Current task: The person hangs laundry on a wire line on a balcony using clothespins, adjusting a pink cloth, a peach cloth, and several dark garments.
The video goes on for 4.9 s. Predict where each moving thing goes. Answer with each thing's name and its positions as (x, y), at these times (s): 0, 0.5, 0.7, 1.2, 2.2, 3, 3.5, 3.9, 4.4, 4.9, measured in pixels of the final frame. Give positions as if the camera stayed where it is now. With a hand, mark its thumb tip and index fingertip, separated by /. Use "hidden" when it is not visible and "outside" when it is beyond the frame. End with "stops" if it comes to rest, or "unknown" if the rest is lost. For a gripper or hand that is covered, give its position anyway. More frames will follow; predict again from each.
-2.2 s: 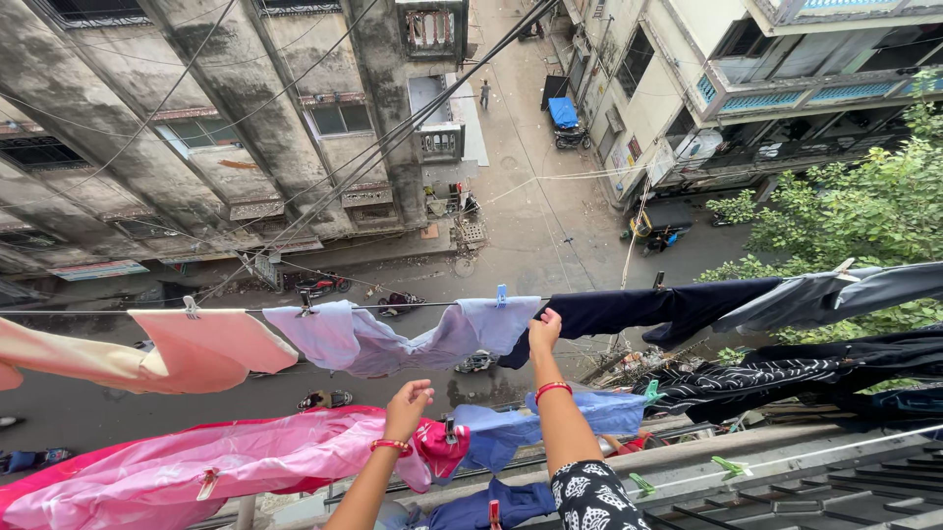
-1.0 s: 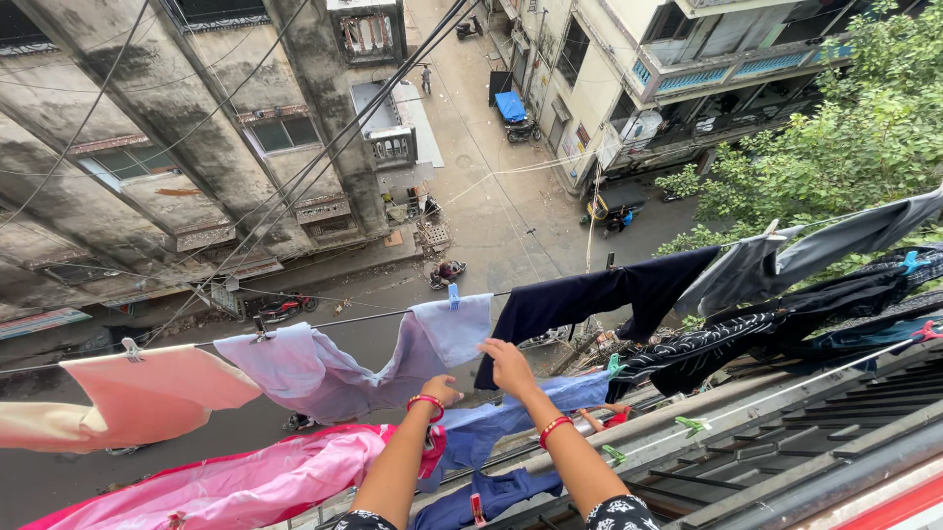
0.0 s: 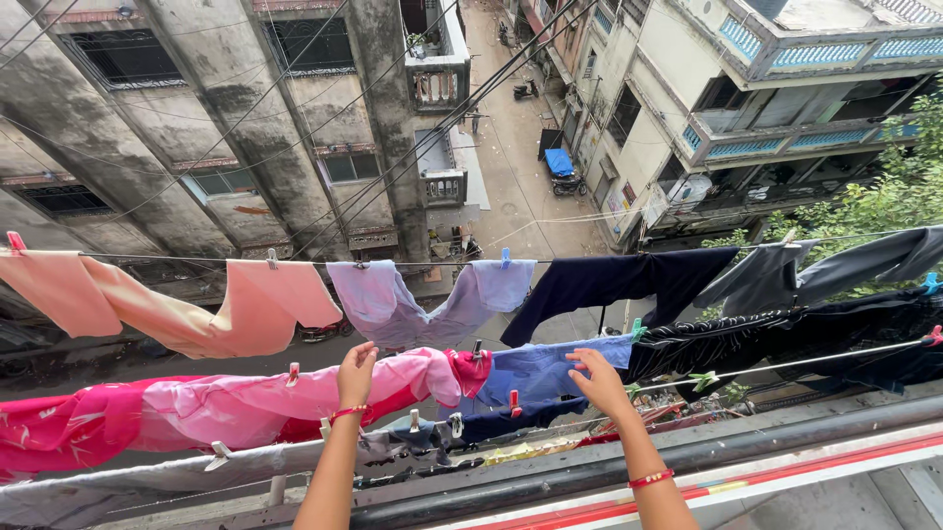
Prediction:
lavender pants: (430, 321) (430, 321) (430, 321) (432, 306) (434, 322) (444, 309) (449, 331) (461, 326) (426, 308) (426, 308)
black clothespin: (359, 262) (359, 262) (359, 262) (359, 262) (402, 265) (377, 287) (354, 269) (356, 259) stops
left hand: (377, 345)/(374, 338) (340, 317)/(336, 312) (339, 310)/(336, 306) (369, 279)/(366, 281) (369, 257)/(366, 266) (348, 301)/(334, 297) (370, 335)/(354, 334) (371, 344)/(355, 344) (373, 324)/(356, 307) (471, 318)/(466, 304)
right hand: (572, 373)/(568, 356) (474, 295)/(472, 287) (449, 274)/(449, 273) (417, 277)/(429, 283) (432, 279)/(425, 280) (399, 309)/(407, 304) (367, 307)/(374, 289) (401, 314)/(408, 310) (529, 306)/(542, 287) (712, 411)/(722, 403)

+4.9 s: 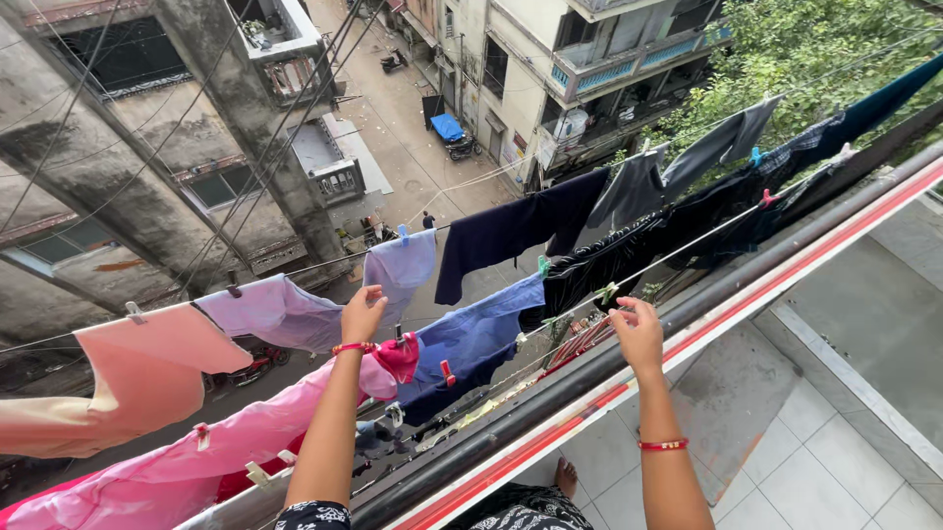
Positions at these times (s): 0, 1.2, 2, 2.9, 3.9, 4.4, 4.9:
navy pants: (516, 228) (516, 228) (516, 228) (496, 205) (534, 169) (518, 183) (500, 186)
black clothespin: (519, 177) (519, 177) (519, 177) (500, 175) (515, 214) (524, 141) (484, 148)
left hand: (385, 298)/(377, 287) (442, 261)/(437, 256) (425, 284)/(418, 282) (428, 268)/(412, 266) (465, 235)/(440, 215) (442, 240)/(429, 230) (403, 239)/(395, 237)
right hand: (614, 312)/(621, 302) (608, 219)/(605, 209) (498, 206)/(495, 195) (489, 241)/(481, 221) (498, 263)/(494, 262) (499, 209)/(485, 211) (462, 206)/(456, 202)

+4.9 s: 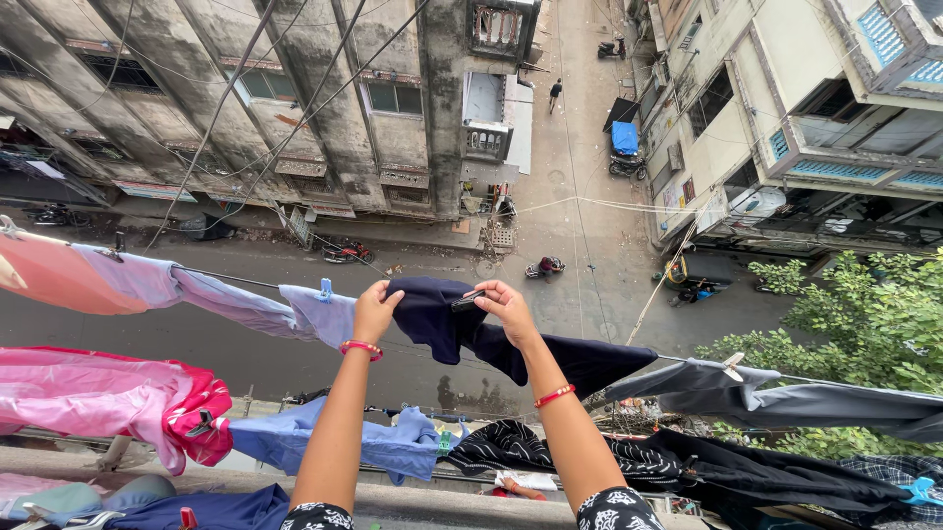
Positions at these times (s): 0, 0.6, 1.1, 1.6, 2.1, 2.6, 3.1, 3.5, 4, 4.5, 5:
navy pants: (494, 336) (481, 327) (480, 312) (485, 337) (510, 332) (512, 354) (512, 354) (512, 354) (502, 362) (507, 359) (486, 358)
black clothespin: (466, 302) (448, 252) (433, 279) (433, 316) (413, 300) (432, 326) stops
left hand: (402, 292)/(397, 284) (408, 306)/(389, 300) (385, 291)/(376, 292) (392, 313)/(394, 303) (400, 314)/(399, 313) (394, 333)/(377, 304) (435, 366)/(438, 347) (486, 365)/(490, 355) (494, 367)/(496, 357) (527, 363)/(523, 364) (517, 351)/(515, 348)
right hand: (477, 299)/(475, 289) (465, 254)/(464, 247) (445, 282)/(450, 273) (440, 320)/(445, 309) (416, 315)/(422, 303) (540, 340)/(555, 307) (604, 368)/(629, 354) (599, 351)/(630, 342) (557, 414)/(561, 403) (594, 346)/(590, 328) (573, 353)/(569, 342)

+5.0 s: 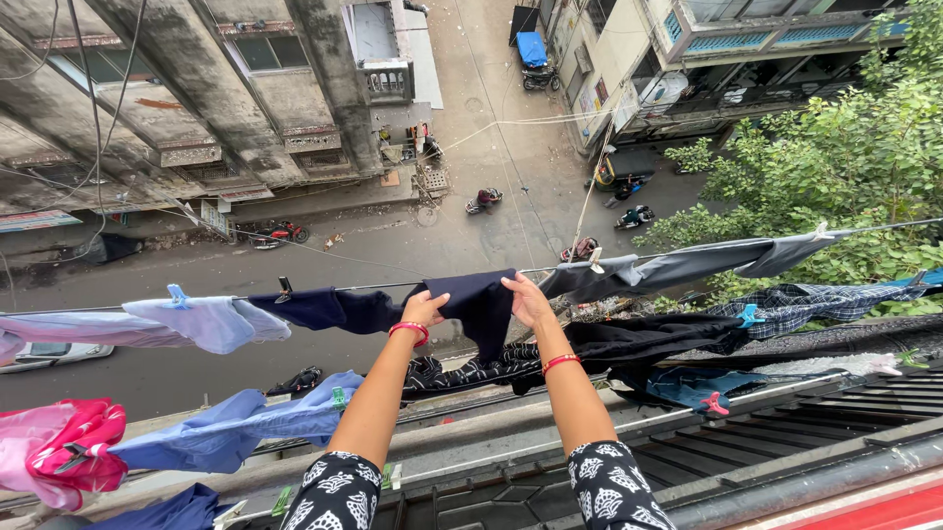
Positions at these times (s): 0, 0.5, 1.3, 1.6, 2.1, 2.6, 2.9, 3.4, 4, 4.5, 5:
navy pants: (405, 308) (408, 310) (416, 323) (422, 332) (419, 330) (411, 317) (419, 320) (400, 325) (421, 310) (426, 322) (414, 344)
green clothespin: (386, 477) (386, 477) (386, 477) (386, 477) (386, 447) (484, 293) (498, 283) (516, 271) stops
left hand: (448, 294)/(447, 291) (468, 291)/(465, 275) (416, 433)/(407, 448) (412, 438)/(413, 438) (382, 428)/(380, 416) (477, 289)/(465, 284) (500, 286)/(491, 278) (454, 304)/(444, 261) (410, 302)/(406, 272) (385, 316)/(377, 290) (391, 345)/(382, 313)
right hand: (500, 282)/(495, 272) (510, 270)/(507, 254) (533, 281)/(530, 272) (532, 285)/(529, 270) (537, 278)/(533, 267) (520, 285)/(528, 279) (519, 289)/(526, 282) (534, 289)/(525, 278) (528, 274)/(527, 266) (545, 291)/(546, 259) (555, 326)/(566, 284)

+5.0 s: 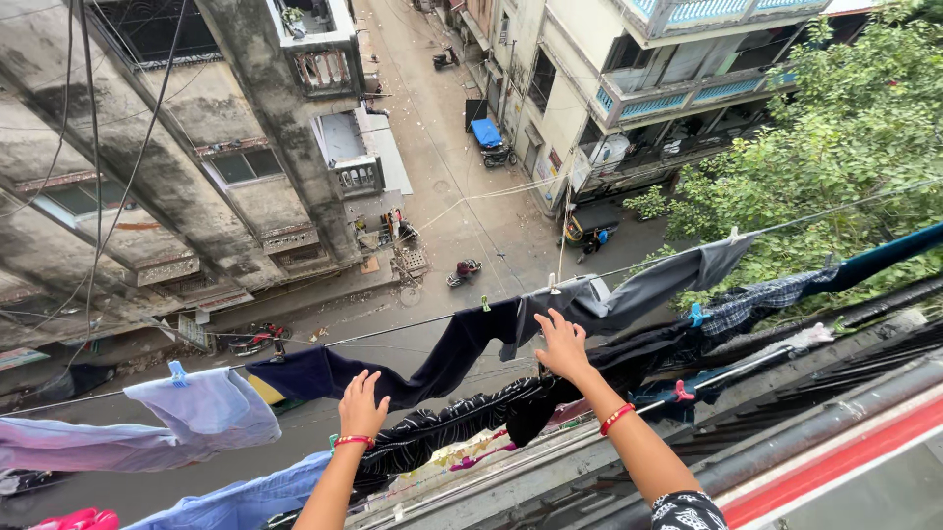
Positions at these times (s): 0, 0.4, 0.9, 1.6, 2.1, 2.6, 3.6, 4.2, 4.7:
gray pants: (634, 297) (634, 297) (634, 297) (634, 297) (634, 297) (634, 297) (634, 297) (634, 297) (592, 281)
cream clothespin: (553, 283) (553, 283) (553, 283) (553, 283) (553, 283) (553, 283) (553, 283) (553, 283) (490, 291)
left hand: (388, 395)/(376, 367) (396, 393)/(385, 371) (492, 387)/(487, 366) (573, 385)/(570, 367) (576, 421)/(574, 406) (609, 417)/(612, 401) (530, 359)/(523, 350) (470, 352)/(461, 344) (447, 327)/(422, 321)
right hand: (536, 354)/(538, 315) (597, 425)/(608, 383) (683, 462)/(692, 443) (693, 449)/(702, 448) (716, 450)/(720, 455) (708, 447)/(710, 452) (654, 335)/(653, 320) (503, 313)/(504, 307) (457, 326)/(452, 298)

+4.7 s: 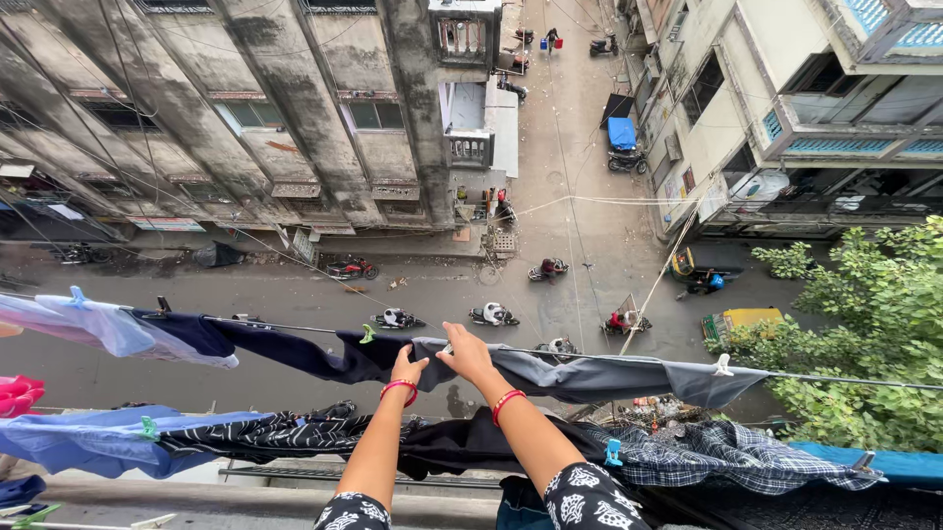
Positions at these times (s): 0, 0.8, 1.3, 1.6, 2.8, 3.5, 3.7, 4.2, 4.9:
gray pants: (575, 377) (603, 393) (595, 361) (595, 364) (581, 387) (517, 375) (510, 377) stops
cream clothespin: (446, 347) (517, 364) (529, 305) (523, 309) (544, 382) stops
white clothespin: (722, 365) (722, 365) (722, 365) (722, 365) hidden (704, 362) (759, 366) (723, 388) (747, 365)
left hand: (431, 351)/(411, 334) (476, 326)/(470, 337) (468, 320)/(455, 313) (462, 323)/(467, 323) (475, 379)/(491, 360) (650, 389)/(644, 361) (648, 372)/(638, 357) (639, 343)/(634, 314) (634, 400)/(648, 385)
right hand: (440, 356)/(446, 324) (519, 354)/(512, 350) (543, 311)/(533, 305) (527, 309)/(525, 305) (707, 358)/(737, 333) (688, 359)/(697, 348) (743, 364)/(742, 356) (707, 388)/(700, 374) (723, 365)/(732, 357)

